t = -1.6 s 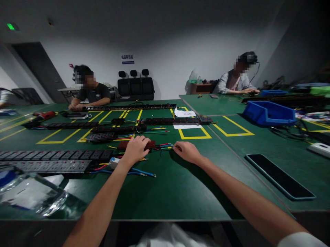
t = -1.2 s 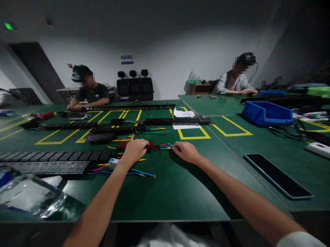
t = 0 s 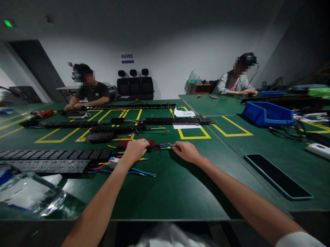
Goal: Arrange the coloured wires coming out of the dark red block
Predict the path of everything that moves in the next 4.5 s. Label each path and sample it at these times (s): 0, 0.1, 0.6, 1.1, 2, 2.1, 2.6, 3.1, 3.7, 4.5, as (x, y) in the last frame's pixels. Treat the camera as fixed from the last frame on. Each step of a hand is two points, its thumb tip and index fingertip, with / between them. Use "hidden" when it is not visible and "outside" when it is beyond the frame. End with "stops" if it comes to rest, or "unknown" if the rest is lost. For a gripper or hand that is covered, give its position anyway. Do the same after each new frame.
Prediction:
left hand: (145, 147)/(149, 147) (145, 147)/(148, 146) (145, 148)/(148, 144) (144, 147)/(149, 144) (145, 146)/(149, 145) (145, 146)/(149, 145) (148, 149)/(148, 142) (148, 148)/(149, 144) (142, 150)/(142, 141) (142, 147)/(139, 144)

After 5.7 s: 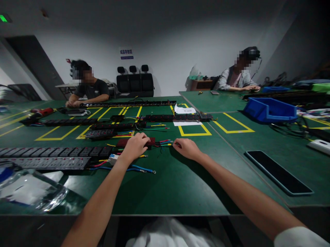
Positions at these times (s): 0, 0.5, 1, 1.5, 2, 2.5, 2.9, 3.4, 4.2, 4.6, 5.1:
left hand: (147, 146)/(149, 142) (146, 146)/(149, 143) (139, 145)/(142, 141) (142, 146)/(143, 141) (145, 142)/(143, 142) (153, 147)/(153, 143) (153, 146)/(153, 145) (153, 147)/(155, 145) (153, 146)/(154, 145) (151, 146)/(153, 143) (144, 144)/(148, 141)

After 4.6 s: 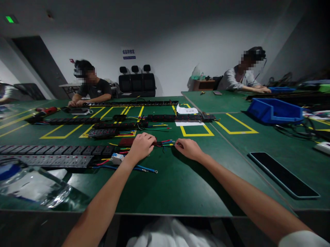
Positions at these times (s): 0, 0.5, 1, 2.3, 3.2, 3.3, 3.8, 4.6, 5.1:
left hand: (153, 145)/(155, 142) (147, 143)/(150, 140) (147, 144)/(150, 143) (139, 144)/(143, 141) (139, 142)/(144, 141) (140, 143)/(144, 141) (138, 144)/(141, 140) (137, 144)/(140, 139) (133, 143)/(134, 136)

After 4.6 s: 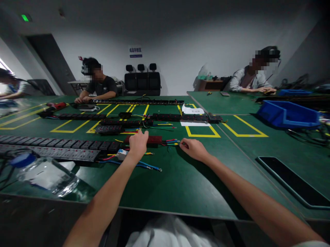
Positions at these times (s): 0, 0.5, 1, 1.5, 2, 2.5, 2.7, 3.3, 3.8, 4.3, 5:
left hand: (141, 141)/(145, 136) (138, 140)/(139, 134) (140, 142)/(139, 132) (139, 141)/(141, 134) (154, 145)/(155, 134) (157, 144)/(156, 134) (160, 143)/(156, 134) (160, 147)/(155, 136) stops
right hand: (181, 145)/(181, 147) (181, 145)/(181, 147) (181, 145)/(181, 147) (181, 145)/(181, 147) (182, 140)/(186, 147) (189, 136)/(189, 137) (188, 139)/(187, 137) (188, 140)/(187, 139) (187, 140)/(187, 139) (185, 139)/(184, 137) (180, 141)/(180, 144)

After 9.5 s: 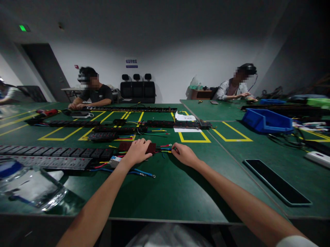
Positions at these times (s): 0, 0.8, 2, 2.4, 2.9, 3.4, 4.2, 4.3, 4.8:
left hand: (151, 154)/(151, 143) (145, 152)/(151, 141) (150, 151)/(159, 136) (151, 149)/(160, 135) (153, 150)/(158, 135) (150, 146)/(159, 136) (151, 148)/(158, 136) (151, 148)/(158, 136) (148, 148)/(158, 137)
right hand: (173, 151)/(173, 151) (173, 151)/(173, 151) (176, 140)/(178, 142) (175, 141)/(178, 142) (175, 139)/(176, 143) (176, 140)/(175, 143) (175, 140)/(174, 141) (176, 140)/(174, 141) (176, 138)/(174, 144)

